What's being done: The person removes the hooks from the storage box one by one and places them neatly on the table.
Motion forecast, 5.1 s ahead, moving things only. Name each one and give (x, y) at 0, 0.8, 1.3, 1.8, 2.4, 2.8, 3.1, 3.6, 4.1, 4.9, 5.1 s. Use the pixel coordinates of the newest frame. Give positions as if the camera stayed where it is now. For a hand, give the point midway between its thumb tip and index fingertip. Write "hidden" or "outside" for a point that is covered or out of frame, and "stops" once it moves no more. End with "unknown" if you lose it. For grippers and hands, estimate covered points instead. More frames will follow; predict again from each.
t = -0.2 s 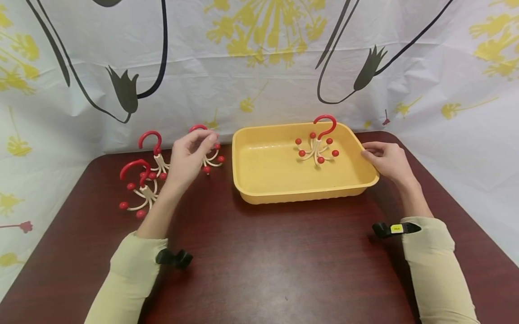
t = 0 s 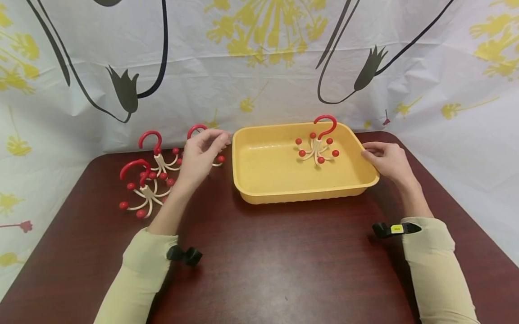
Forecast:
red and cream multi-prong hook: (317, 144) (317, 144) (317, 144) (317, 144) (317, 144) (317, 144) (317, 143) (311, 148) (306, 143) (282, 140) (273, 140)
left hand: (232, 136) (277, 137) (296, 133) (310, 128) (317, 122) (322, 122) (325, 124) (327, 124) (324, 115) (300, 107) (288, 106)

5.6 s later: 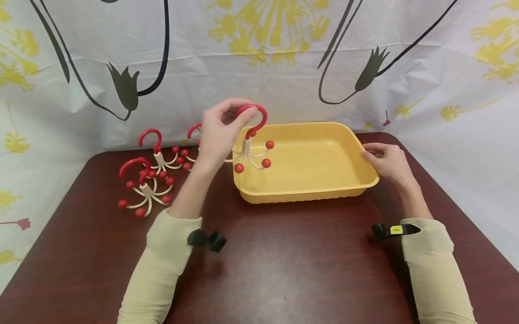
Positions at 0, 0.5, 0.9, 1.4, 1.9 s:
red and cream multi-prong hook: (247, 144) (220, 152) (206, 162) (200, 171) (202, 180)
left hand: (259, 108) (227, 117) (211, 128) (203, 141) (205, 153)

